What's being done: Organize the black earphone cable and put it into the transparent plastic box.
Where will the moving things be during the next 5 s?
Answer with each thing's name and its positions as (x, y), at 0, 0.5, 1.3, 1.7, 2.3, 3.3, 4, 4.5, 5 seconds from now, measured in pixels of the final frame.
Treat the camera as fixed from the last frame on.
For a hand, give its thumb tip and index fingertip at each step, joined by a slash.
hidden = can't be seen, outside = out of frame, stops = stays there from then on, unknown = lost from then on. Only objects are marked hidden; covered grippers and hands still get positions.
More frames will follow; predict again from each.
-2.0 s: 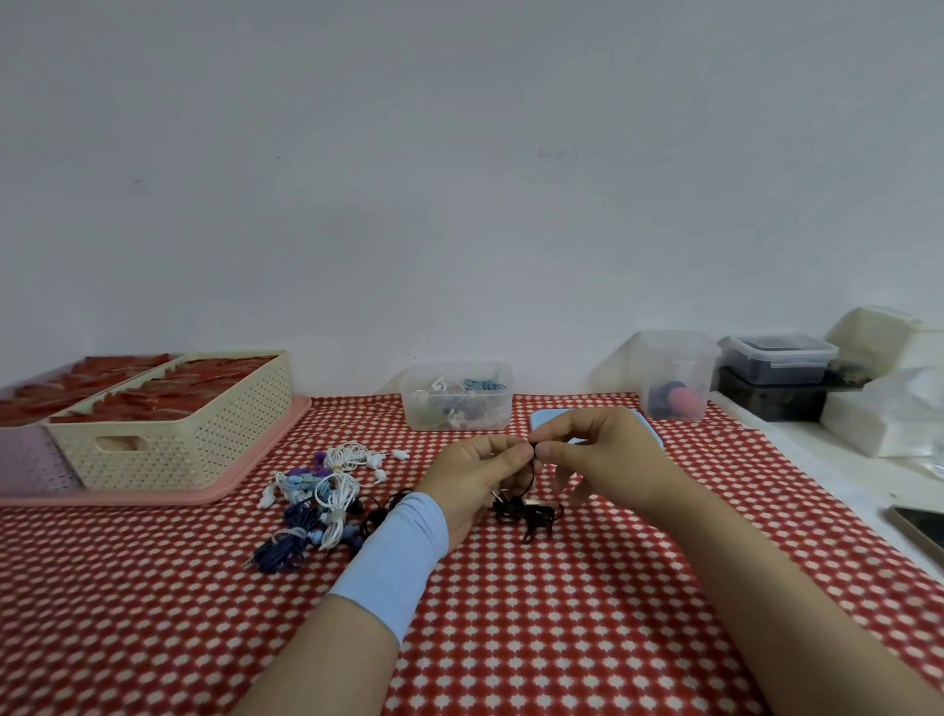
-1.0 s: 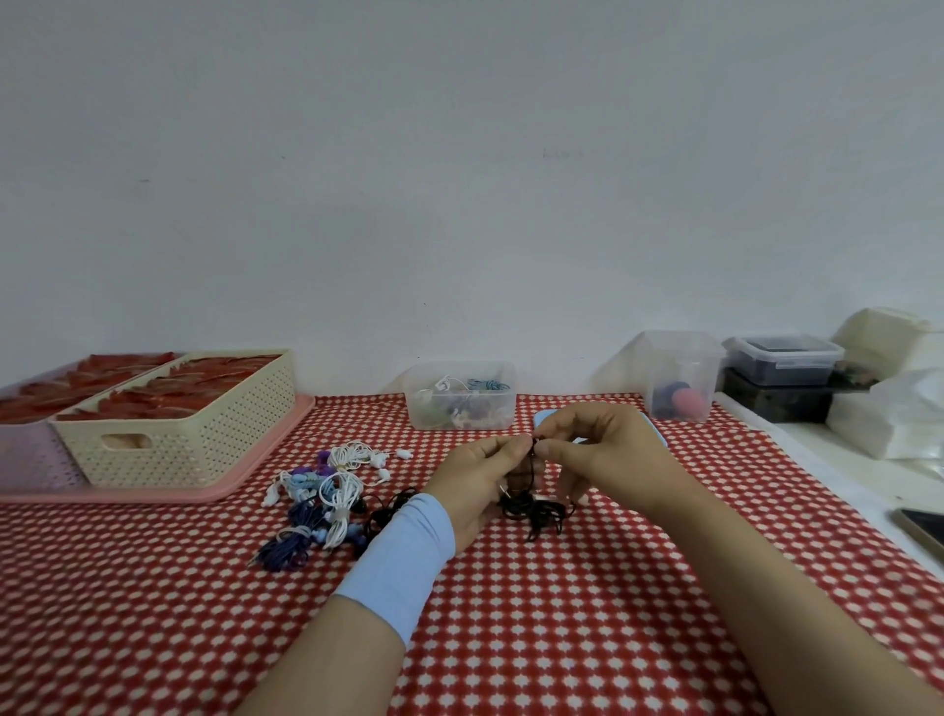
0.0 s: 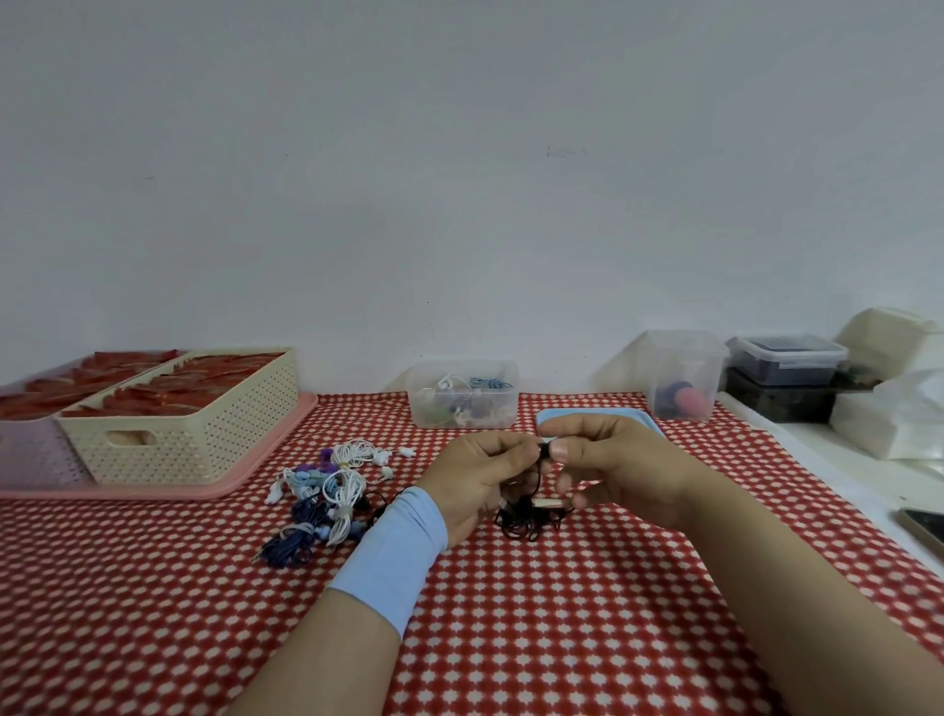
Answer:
black bundled earphones: (527, 515) (527, 502) (504, 439) (466, 333) (453, 386) stops
black bundled earphones with metallic plug: (378, 514) (378, 514) (378, 514) (378, 514) (378, 514) (393, 505) (531, 491) (536, 488) (542, 485)
left hand: (536, 449)/(551, 448) (531, 436)/(538, 436) (471, 400)/(471, 386) (436, 321)/(437, 314) (431, 374)/(438, 380) (392, 474)/(394, 471) (516, 452)/(537, 462) (655, 477)/(656, 479) (651, 465)/(658, 474)
right hand: (548, 452)/(533, 440) (545, 433)/(534, 430) (524, 415)/(523, 414) (479, 308)/(480, 306) (450, 370)/(452, 376) (417, 513)/(398, 498) (566, 444)/(554, 445) (676, 490)/(660, 470) (664, 481)/(647, 464)

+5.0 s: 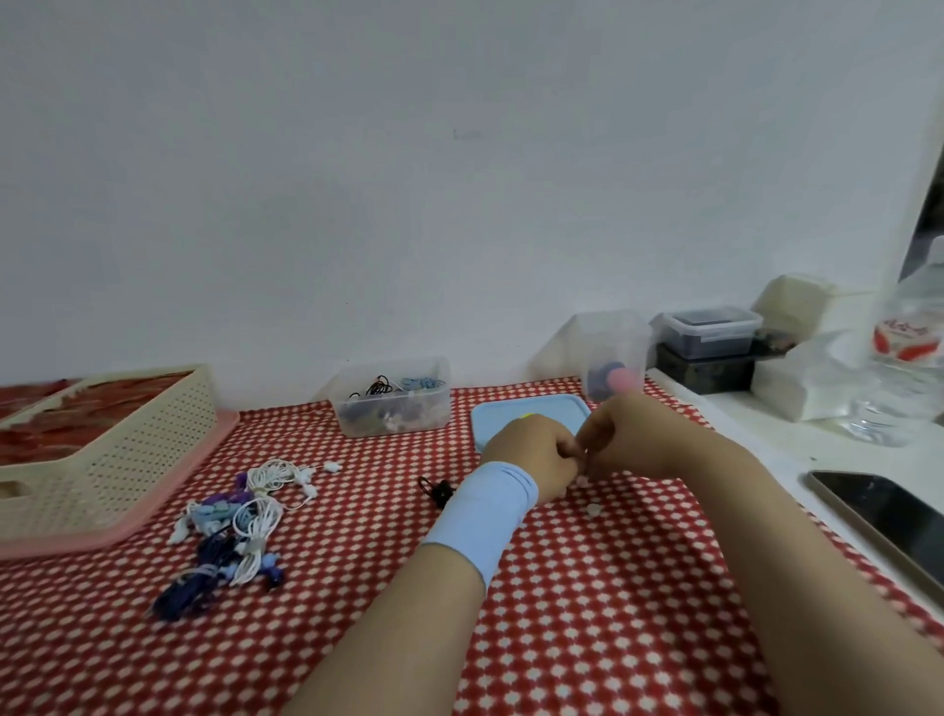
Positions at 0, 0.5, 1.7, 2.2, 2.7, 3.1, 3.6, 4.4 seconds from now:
black bundled earphones with metallic plug: (438, 492) (438, 492) (423, 552) (415, 546) (359, 541) (371, 538) (371, 536) (378, 535)
left hand: (576, 456)/(585, 463) (434, 455)/(441, 449) (467, 516)/(480, 488) (392, 430)/(404, 417) (413, 431)/(410, 422) (412, 432)/(433, 412) (413, 428)/(431, 416) (422, 436)/(437, 429)
right hand: (589, 470)/(572, 455) (474, 451)/(458, 436) (469, 462)/(458, 463) (456, 451)/(452, 447) (436, 431)/(431, 429) (442, 422)/(425, 420) (437, 426)/(418, 423) (434, 435)/(423, 432)

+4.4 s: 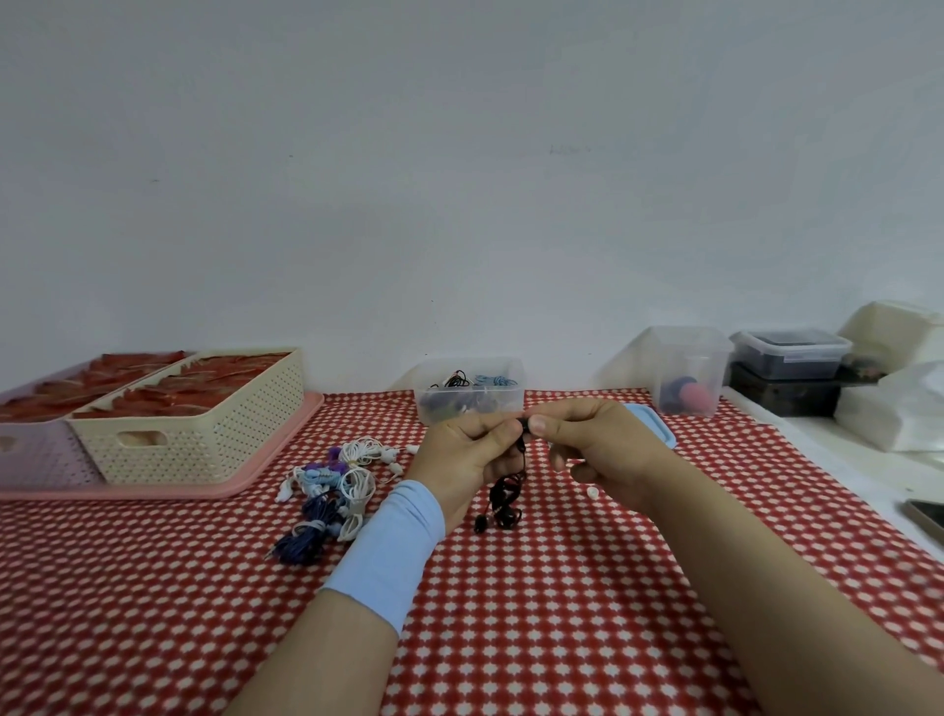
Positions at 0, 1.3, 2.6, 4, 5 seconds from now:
black bundled earphones with metallic plug: (504, 499) (511, 499) (500, 498) (497, 502) (527, 472)
left hand: (517, 424)/(531, 418) (512, 406)/(526, 426) (524, 427)/(527, 430) (522, 427)/(530, 420) (477, 420)/(473, 403)
right hand: (529, 424)/(517, 420) (528, 423)/(520, 417) (529, 433)/(521, 422) (532, 437)/(521, 437) (521, 494)/(511, 484)

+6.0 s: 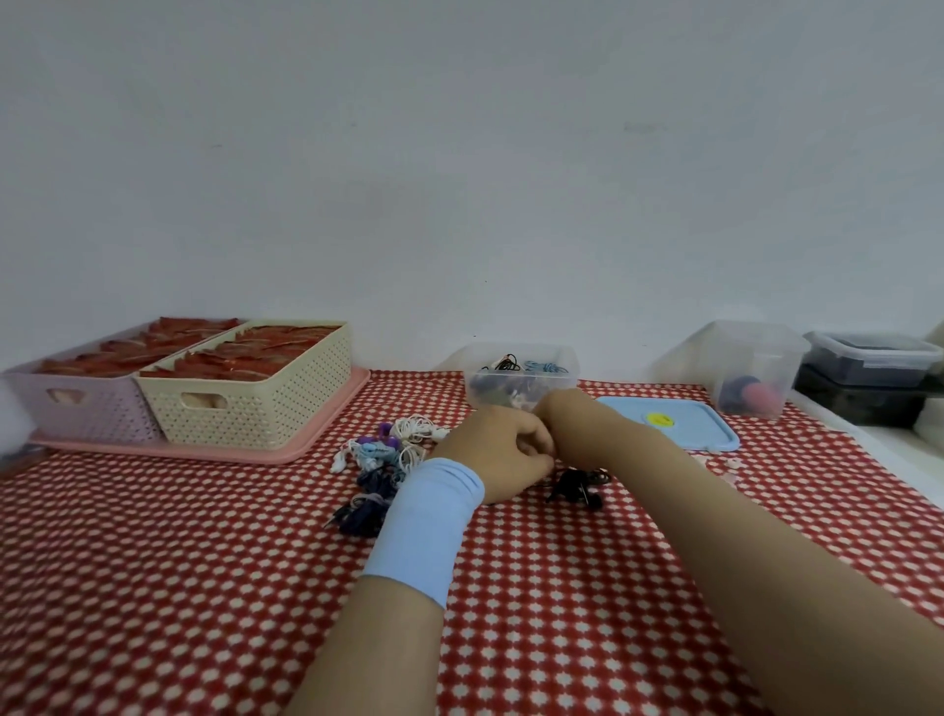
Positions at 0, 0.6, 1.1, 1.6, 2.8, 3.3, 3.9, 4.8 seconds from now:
black bundled earphones with metallic plug: (578, 487) (579, 475) (585, 478) (594, 489) (597, 491) (595, 490) (590, 478) (599, 496)
left hand: (548, 459)/(557, 460) (598, 489)/(602, 480) (572, 415)/(585, 405) (576, 419)/(590, 411) (577, 425)/(589, 420) (583, 434)/(583, 416) (588, 444)/(589, 418) (591, 449)/(600, 429)
right hand: (554, 439)/(544, 451) (596, 440)/(591, 433) (600, 422)/(593, 419) (600, 418)/(581, 414) (597, 416)/(587, 410) (589, 426)/(581, 413) (595, 427)/(587, 419) (603, 443)/(590, 439)

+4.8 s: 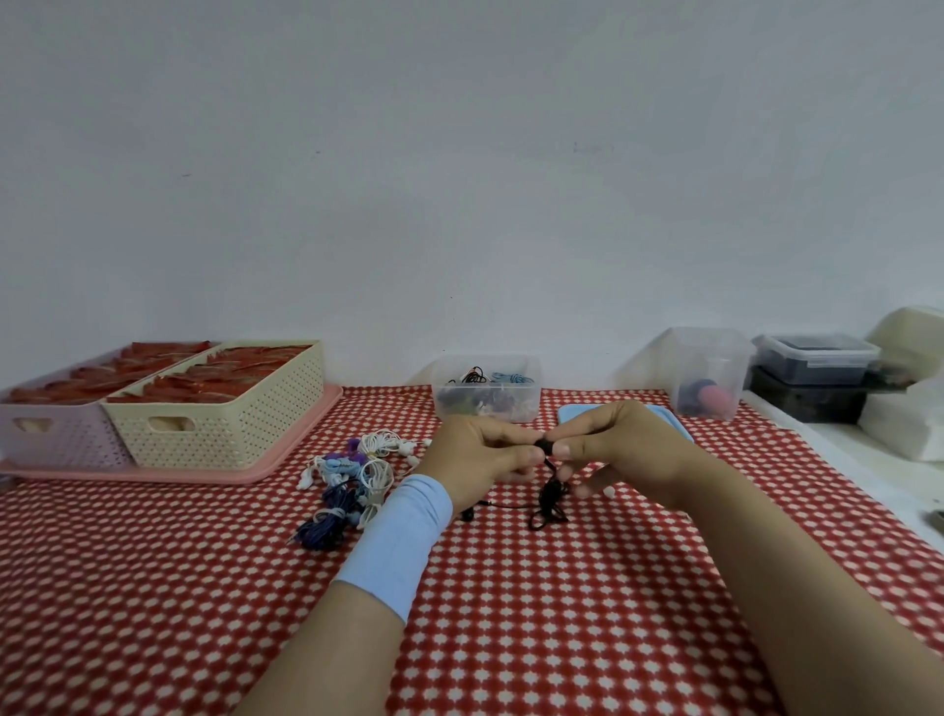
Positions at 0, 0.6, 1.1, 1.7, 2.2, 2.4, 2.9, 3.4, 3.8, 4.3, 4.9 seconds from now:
black bundled earphones with metallic plug: (550, 500) (566, 497) (548, 488) (539, 479) (555, 500) (555, 500) (555, 501) (534, 482) (529, 469) (525, 428) (484, 318)
left hand: (542, 455)/(548, 436) (540, 443)/(544, 424) (539, 447)/(540, 424) (536, 439)/(544, 416) (537, 446)/(542, 428) (531, 448)/(536, 429) (536, 454)/(544, 435) (506, 430)/(514, 409) (503, 439)/(499, 417) (489, 422)/(487, 400) (461, 329)/(465, 320)
right hand: (552, 450)/(541, 446) (554, 433)/(543, 426) (545, 436)/(538, 440) (549, 423)/(535, 433) (546, 443)/(540, 447) (544, 444)/(535, 447) (546, 450)/(537, 450) (534, 509)/(518, 476) (533, 477)/(529, 465) (534, 434)/(526, 429) (494, 319)/(496, 314)

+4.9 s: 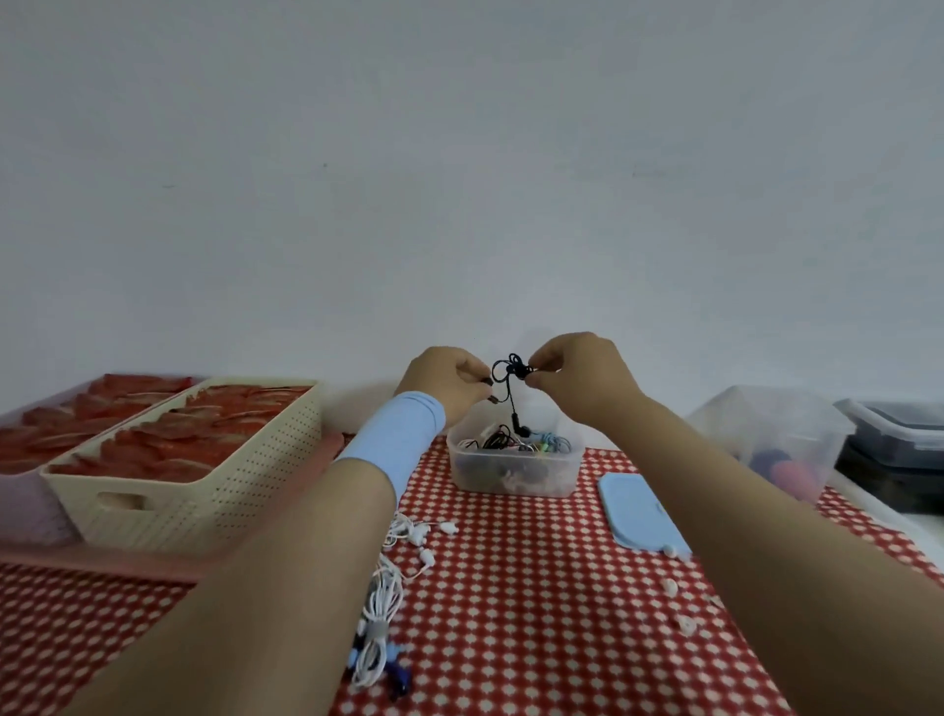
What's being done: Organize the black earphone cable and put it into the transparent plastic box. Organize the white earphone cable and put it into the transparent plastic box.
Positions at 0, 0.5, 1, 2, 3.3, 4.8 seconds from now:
black bundled earphones with metallic plug: (515, 368) (482, 427) (474, 429) hidden (495, 446) (495, 446)
white bundled earphones: (400, 528) (400, 528) (400, 528) (366, 469) (608, 593) (569, 630)
small white ear tip: hidden hidden hidden hidden (673, 587) (631, 560)
left hand: (489, 385)/(494, 374) (450, 398)/(466, 393) (440, 420)/(452, 417) (349, 431)/(348, 427) (639, 609)/(638, 591) (624, 569)/(630, 553)
right hand: (529, 374)/(531, 367) (493, 411)/(491, 421) (475, 397)/(459, 402) (369, 449)/(353, 465) (679, 583)/(661, 567) (640, 567)/(622, 563)

